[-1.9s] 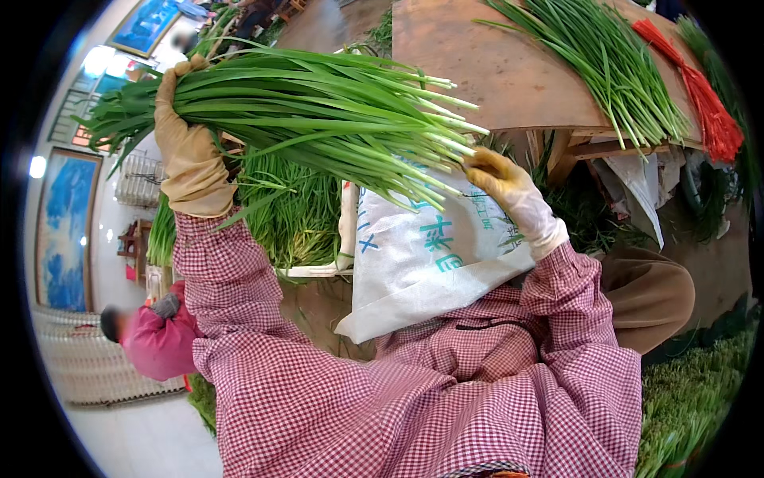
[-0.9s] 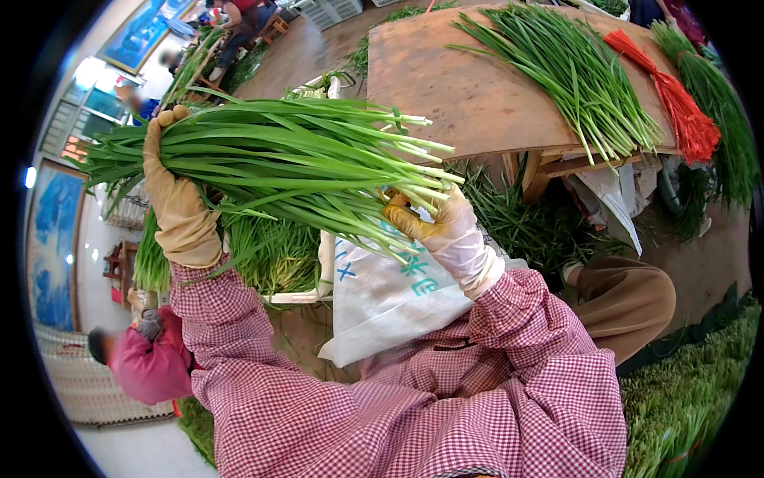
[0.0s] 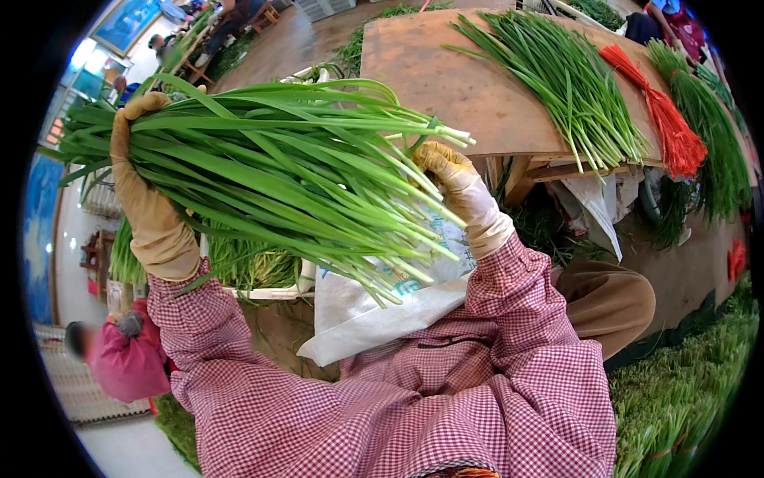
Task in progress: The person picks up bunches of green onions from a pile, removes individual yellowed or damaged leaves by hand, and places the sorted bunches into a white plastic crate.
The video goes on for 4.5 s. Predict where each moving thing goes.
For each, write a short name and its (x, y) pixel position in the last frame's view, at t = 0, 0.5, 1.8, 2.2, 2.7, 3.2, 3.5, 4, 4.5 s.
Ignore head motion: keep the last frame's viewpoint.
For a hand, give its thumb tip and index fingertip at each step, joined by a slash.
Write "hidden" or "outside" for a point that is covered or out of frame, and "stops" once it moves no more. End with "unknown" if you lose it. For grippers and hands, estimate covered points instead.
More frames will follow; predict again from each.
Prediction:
bunch of green onions: (269, 167) (287, 169) (252, 66) (264, 78) (292, 75) (299, 85) (311, 87) (278, 88) (190, 124)
left hand: (130, 126)/(137, 106) (146, 130)/(155, 98) (140, 29)/(149, 30) (138, 32)/(149, 36) (159, 19)/(172, 20) (170, 3)/(180, 9) outside outside (74, 122)/(87, 101)
right hand: (426, 151)/(402, 148) (416, 164)/(405, 159) (459, 181)/(454, 175) (384, 163)/(369, 171) (371, 144)/(362, 131) (378, 145)/(374, 135) (380, 147)/(382, 143) (462, 187)/(467, 192) (441, 130)/(427, 112)

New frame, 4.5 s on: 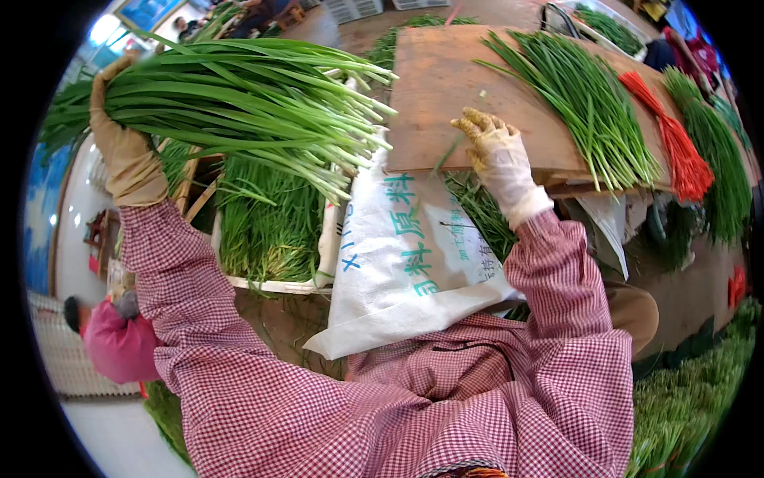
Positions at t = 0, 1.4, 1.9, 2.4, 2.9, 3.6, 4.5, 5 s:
bunch of green onions: (233, 102) (579, 108) (584, 120) (567, 112) (567, 112) (575, 111) (567, 123) (556, 113)
pile of green onions: (585, 105) (585, 105) (585, 105) (585, 105) (585, 105) (589, 110) (597, 115) (597, 115)
left hand: (111, 77)/(128, 59) (507, 9)/(512, 13) (539, 34)/(554, 44) (447, 37)/(448, 40) (548, 129)/(525, 106) (582, 113)/(560, 103) (548, 89)/(523, 76) (537, 79)/(515, 74)
right hand: (474, 141)/(463, 123) (559, 213)/(539, 194) (589, 214)/(546, 194) (496, 258)/(491, 260) (670, 140)/(669, 141) (597, 153)/(613, 131) (616, 205)/(607, 184) (536, 214)/(534, 214)

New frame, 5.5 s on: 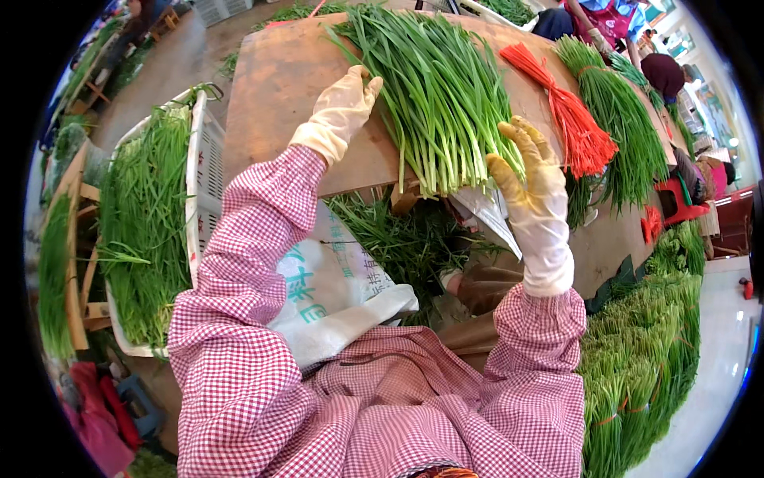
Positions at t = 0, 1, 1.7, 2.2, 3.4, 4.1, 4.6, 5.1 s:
left hand: (377, 84)/(361, 76) (477, 130)/(488, 128) (411, 104)/(423, 66) (444, 127)/(434, 87) (484, 124)/(496, 121) (486, 131)/(502, 117) (481, 132)/(500, 118) (479, 131)/(499, 116)
right hand: (490, 160)/(510, 129) (472, 177)/(494, 141) (436, 264)/(429, 252) (464, 240)/(458, 231) (504, 146)/(506, 142) (497, 167)/(495, 142) (497, 164)/(498, 150) (491, 164)/(496, 149)

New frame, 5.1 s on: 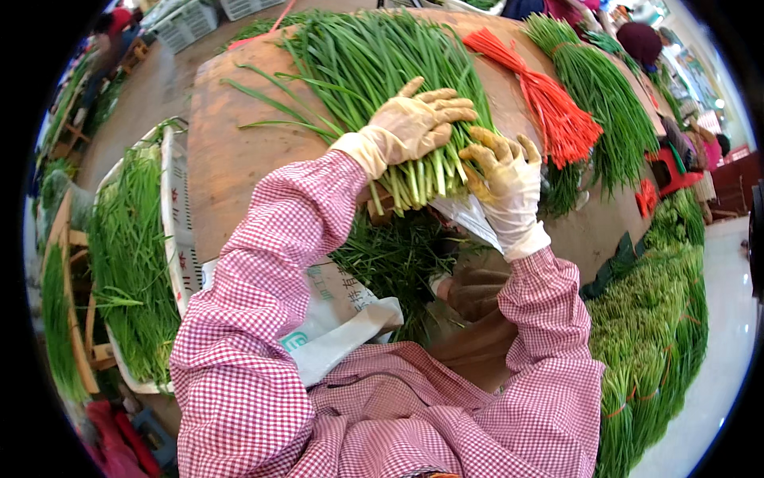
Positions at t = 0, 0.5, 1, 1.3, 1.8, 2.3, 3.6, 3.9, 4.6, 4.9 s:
single green onion stalk: hidden hidden hidden hidden hidden hidden (155, 292) (235, 264) (235, 302) (224, 301)
left hand: (451, 132)/(471, 114) (451, 134)/(476, 110) (450, 136)/(476, 114) (428, 140)/(460, 119) (435, 113)/(459, 83) (223, 329)/(220, 315) (106, 224)/(143, 166) (199, 233)/(228, 188) (244, 257)/(246, 238) (221, 262)/(225, 246)
right hand: (466, 168)/(469, 152) (484, 169)/(480, 139) (467, 173)/(470, 161) (448, 176)/(450, 167) (401, 327)/(398, 316) (373, 321)/(376, 316) (161, 241)/(152, 205) (244, 206)/(242, 185) (253, 214)/(249, 196) (352, 270)/(353, 248)

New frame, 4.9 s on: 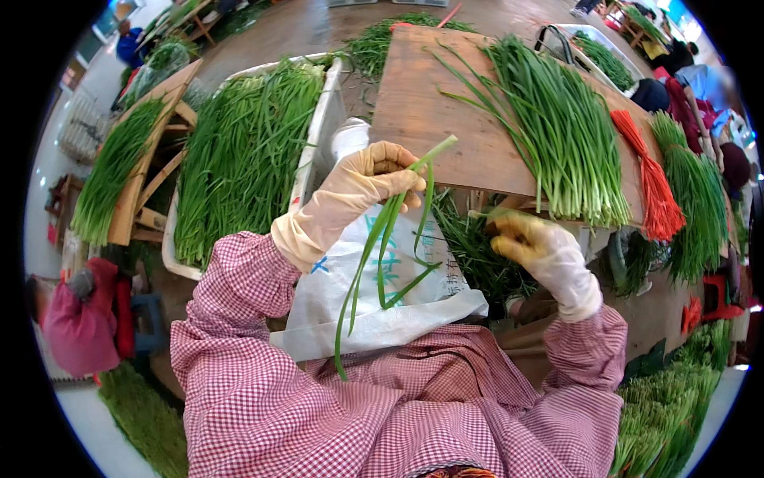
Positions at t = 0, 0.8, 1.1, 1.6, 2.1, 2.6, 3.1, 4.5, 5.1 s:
single green onion stalk: (389, 213) (451, 207) (554, 156) hidden hidden hidden hidden hidden hidden
left hand: (415, 177)/(417, 168) (479, 231)/(496, 212) (502, 113)/(529, 113) (544, 101)/(576, 98) (538, 186)/(554, 173) (546, 195)/(549, 189) (493, 357)/(493, 349) (213, 256)/(183, 236) (203, 251)/(178, 232)
right hand: (504, 237)/(505, 223) (512, 247)/(503, 243) (600, 251)/(596, 237) (595, 210)/(600, 192) (544, 149)/(536, 132) (539, 163)/(537, 140) (555, 160)/(546, 138) (411, 262)/(402, 255) (421, 263)/(412, 257)

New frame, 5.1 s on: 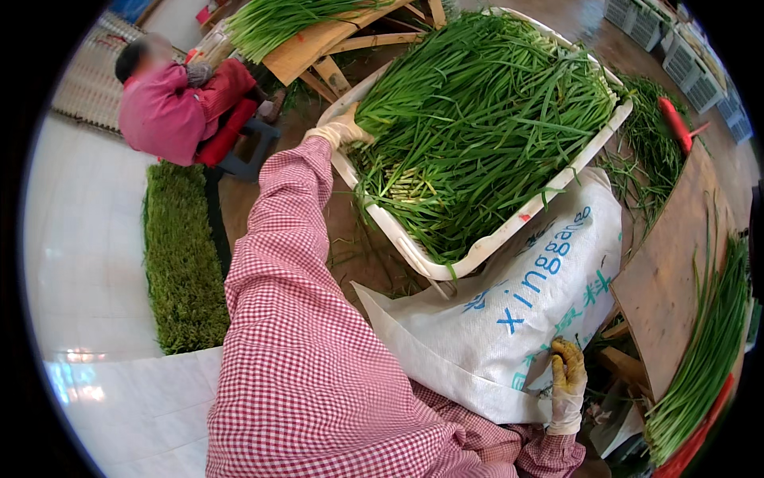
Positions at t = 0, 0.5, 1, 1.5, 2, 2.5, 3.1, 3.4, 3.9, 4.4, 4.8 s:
bunch of untrimmed green onions: (412, 93) (444, 116) (407, 82) (395, 91) (423, 68) (459, 83) (458, 113) (469, 105) (488, 117) (626, 201) (666, 286)
left hand: (371, 142)/(356, 101) (383, 165)/(392, 123) (353, 130)/(345, 96) (356, 142)/(346, 100) (382, 109)/(374, 103) (431, 146)/(399, 98) (472, 236)/(465, 193) (395, 153)/(388, 142) (440, 125)/(473, 126) (582, 310)/(593, 246) (629, 339)/(629, 311)
right hand: (554, 360)/(554, 348) (550, 370)/(550, 360) (533, 341)/(531, 331) (541, 350)/(540, 341) (566, 356)/(565, 345) (466, 135)/(450, 152) (478, 162)/(466, 162) (498, 156)/(486, 152) (477, 171)/(468, 176) (564, 361)/(567, 318) (613, 357)/(600, 339)

